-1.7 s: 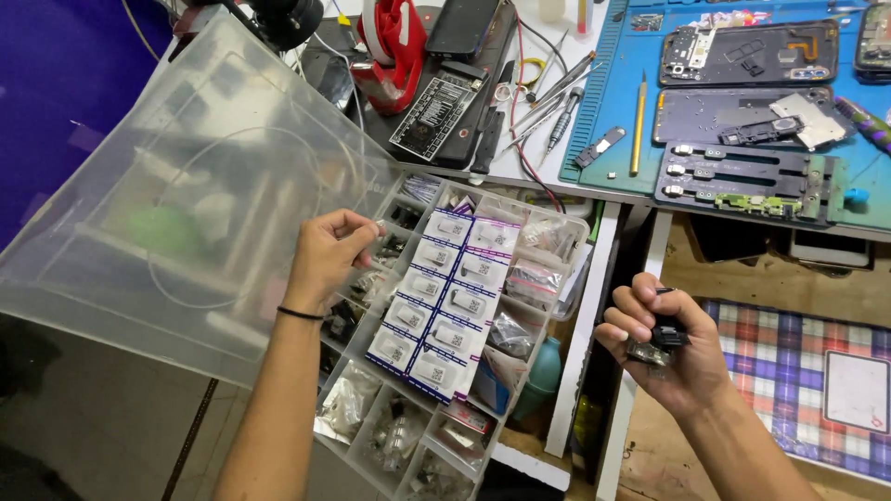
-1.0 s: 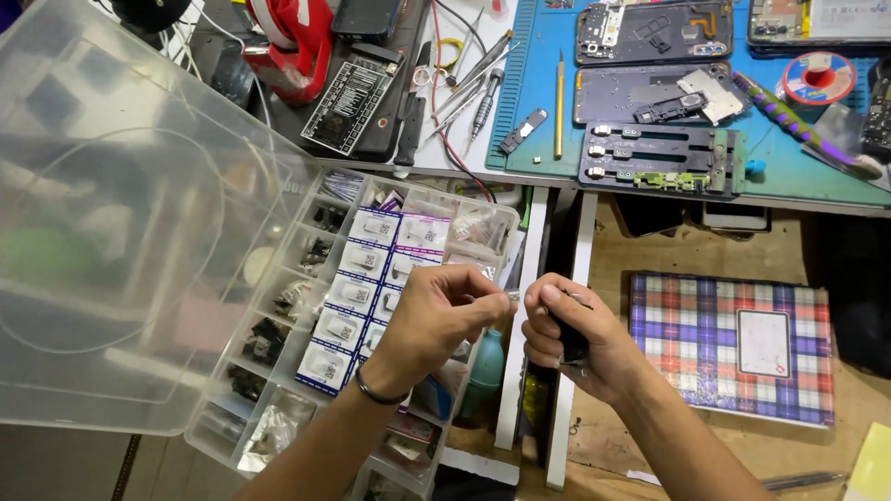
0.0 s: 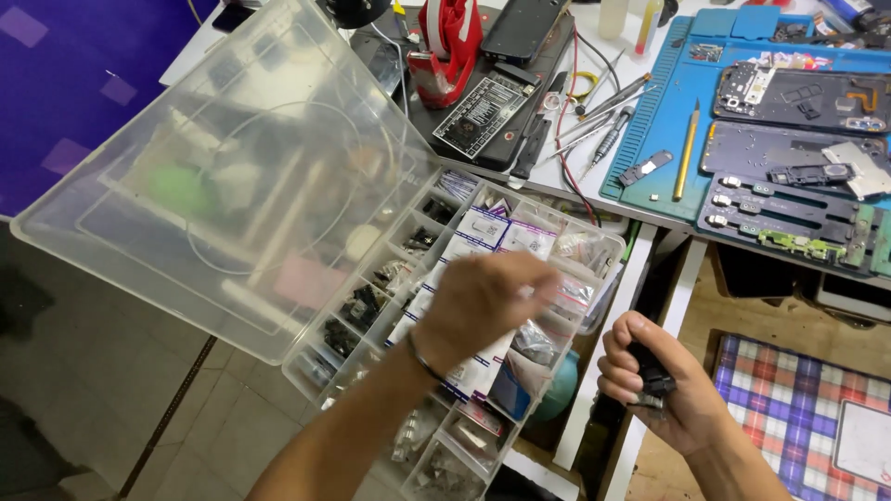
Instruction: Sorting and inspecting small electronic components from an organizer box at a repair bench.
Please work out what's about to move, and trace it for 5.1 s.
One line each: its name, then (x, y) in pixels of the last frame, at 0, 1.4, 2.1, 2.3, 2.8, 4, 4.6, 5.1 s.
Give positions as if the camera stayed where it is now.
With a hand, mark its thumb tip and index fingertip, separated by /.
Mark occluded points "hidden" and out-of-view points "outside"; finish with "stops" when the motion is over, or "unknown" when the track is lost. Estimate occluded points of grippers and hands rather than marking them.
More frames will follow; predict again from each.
bunch of black phone components: (650, 374) (674, 359) (654, 376) (658, 374) stops
small metal connector: hidden (438, 203) (622, 321) (625, 320) (623, 321) hidden hidden hidden
left hand: (560, 281)/(549, 287) (433, 206)/(433, 206) (622, 321)/(626, 307) (627, 320)/(625, 312) (622, 320)/(623, 313) (417, 242)/(402, 237) (410, 236)/(405, 235) (406, 243)/(405, 242)
right hand: (629, 319)/(624, 344) (657, 315)/(659, 309) (630, 320)/(608, 324) (635, 323)/(619, 333) (634, 325)/(618, 335) (635, 318)/(627, 332) (635, 318)/(622, 327) (634, 316)/(623, 324)

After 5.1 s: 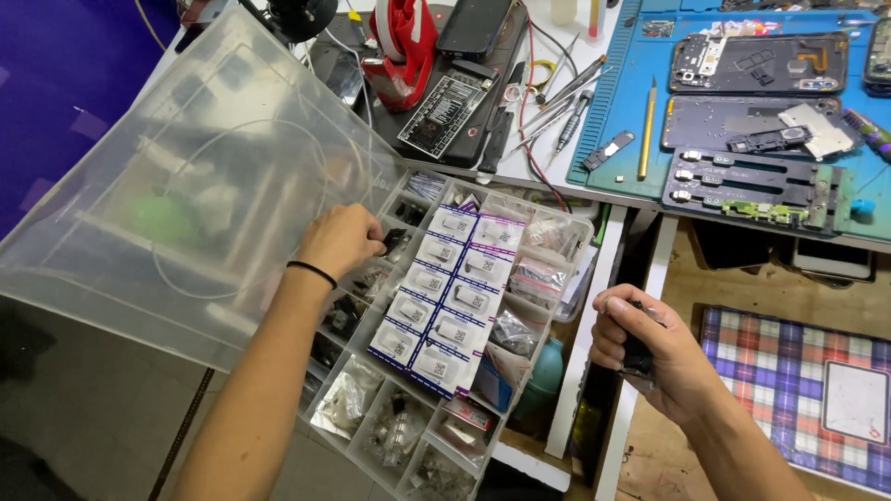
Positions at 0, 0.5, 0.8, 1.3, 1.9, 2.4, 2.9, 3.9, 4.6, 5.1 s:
bunch of black phone components: (638, 354) (634, 355) (636, 355) (638, 356) (681, 336) (682, 328) (693, 326) stops
tiny silver charging port: (618, 178) (618, 178) (618, 178) (618, 178) hidden hidden (694, 271) (705, 262) (701, 269) (701, 269)
left hand: (382, 250)/(381, 249) (381, 248)/(386, 250) (378, 239)/(377, 243) (373, 236)/(381, 243) (622, 182)/(624, 183) (629, 171)/(620, 177) (691, 267)/(695, 279) (696, 265)/(706, 263) stops
right hand: (608, 302)/(598, 310) (604, 303)/(594, 313) (606, 304)/(596, 312) (608, 304)/(598, 313) (676, 272)/(659, 269) (678, 269)/(663, 273) (695, 272)/(681, 275) (695, 277)/(683, 283) stops

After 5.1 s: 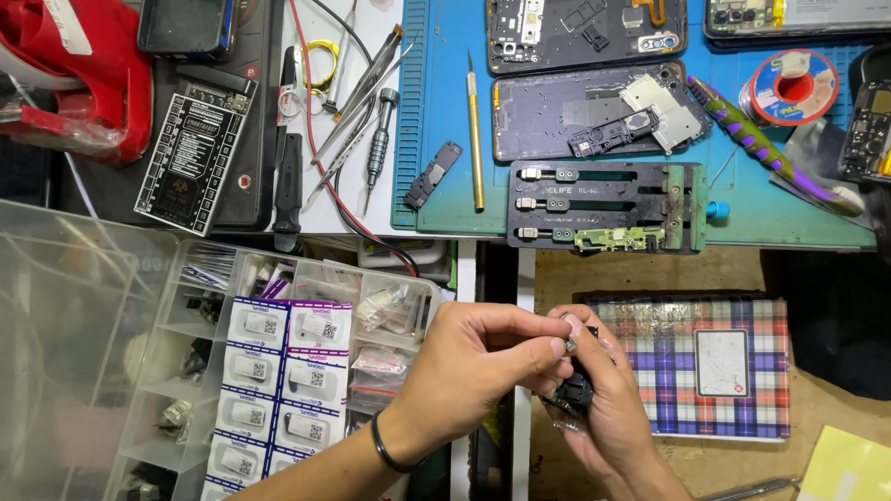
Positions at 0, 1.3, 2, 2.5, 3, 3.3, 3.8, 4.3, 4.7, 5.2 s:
tiny silver charging port: (569, 345) (571, 347) (571, 347) (573, 347) (570, 352) (567, 347) (561, 339) (555, 331) (551, 332) (480, 243)
left hand: (561, 348)/(572, 332) (564, 350)/(573, 337) (564, 349)/(575, 337) (568, 351)/(577, 335) (565, 358)/(592, 345) (569, 356)/(581, 340) (563, 352)/(578, 343) (545, 321)/(560, 337) (542, 323)/(555, 339) (475, 256)/(481, 235)

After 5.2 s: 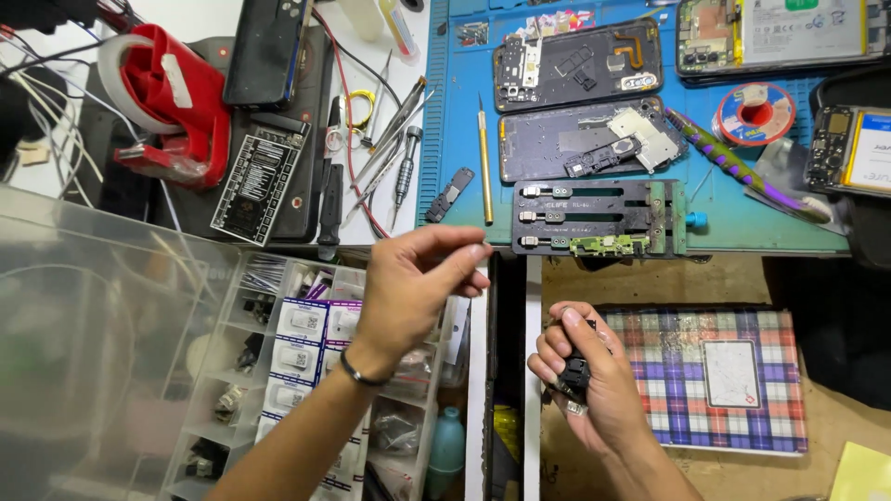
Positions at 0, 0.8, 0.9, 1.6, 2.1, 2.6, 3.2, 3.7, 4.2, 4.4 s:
bunch of black phone components: (574, 379) (580, 376) (582, 374) (561, 395) (563, 401) (571, 392) stops
tiny silver charging port: (486, 246) hidden hidden (465, 226) stops
left hand: (481, 256)/(487, 240) (460, 225)/(460, 206) (446, 215)/(448, 203) (231, 346)/(254, 351) (256, 338)/(256, 338) (222, 346)/(226, 357) (239, 351)/(236, 323) (266, 357)/(245, 356) (252, 370)/(251, 349) (224, 368)/(254, 342)
right hand: (566, 313)/(555, 314) (577, 310)/(563, 309) (581, 308)/(567, 304) (542, 325)/(538, 336) (543, 332)/(538, 340) (556, 324)/(551, 334) (549, 327)/(546, 335) (553, 326)/(547, 334) stops

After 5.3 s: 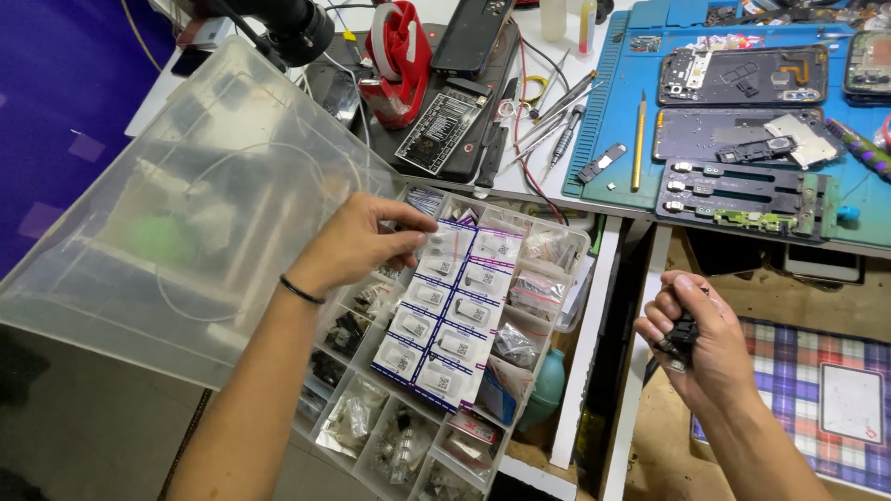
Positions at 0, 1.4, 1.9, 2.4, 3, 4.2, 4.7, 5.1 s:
left hand: (426, 242)/(437, 230) (382, 260)/(384, 263) (388, 259)/(382, 263) (416, 250)/(417, 259) (348, 188)/(334, 217) (394, 261)/(385, 263) (381, 253)/(380, 261) (389, 260)/(386, 260)

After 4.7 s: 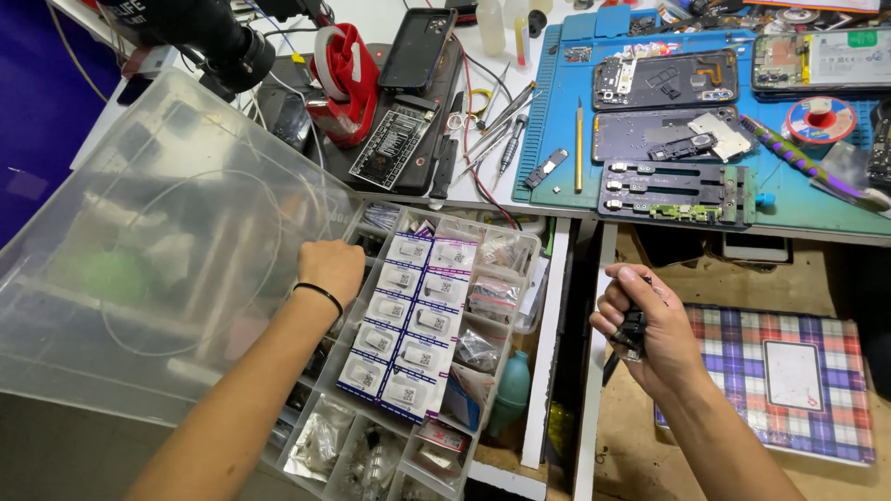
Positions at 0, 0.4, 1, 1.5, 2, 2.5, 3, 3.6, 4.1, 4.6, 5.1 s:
bunch of black phone components: (629, 333) (631, 333) (626, 332) (628, 332) (626, 335) (618, 337) (605, 350) (599, 344) (601, 344) (600, 346) (599, 359)
small metal connector: hidden hidden (341, 261) (339, 265) (435, 265) (502, 279) (558, 294) (563, 300) (562, 301) (563, 305) hidden
left hand: (342, 271)/(341, 278) (350, 277)/(346, 277) (338, 256)/(338, 268) (340, 259)/(338, 273) (434, 258)/(434, 279) (503, 269)/(499, 296) (551, 281)/(557, 307) (555, 284)/(556, 314) (555, 288)/(562, 303) (554, 289)/(557, 311) (572, 320)/(581, 303)
right hand: (622, 272)/(610, 272) (623, 271)/(610, 270) (616, 273)/(609, 276) (617, 271)/(610, 275) (612, 275)/(605, 278) (608, 279)/(596, 281) (584, 296)/(569, 302) (574, 302)/(578, 321) (575, 303)/(575, 322) (575, 304)/(573, 323) (565, 322)/(556, 332)

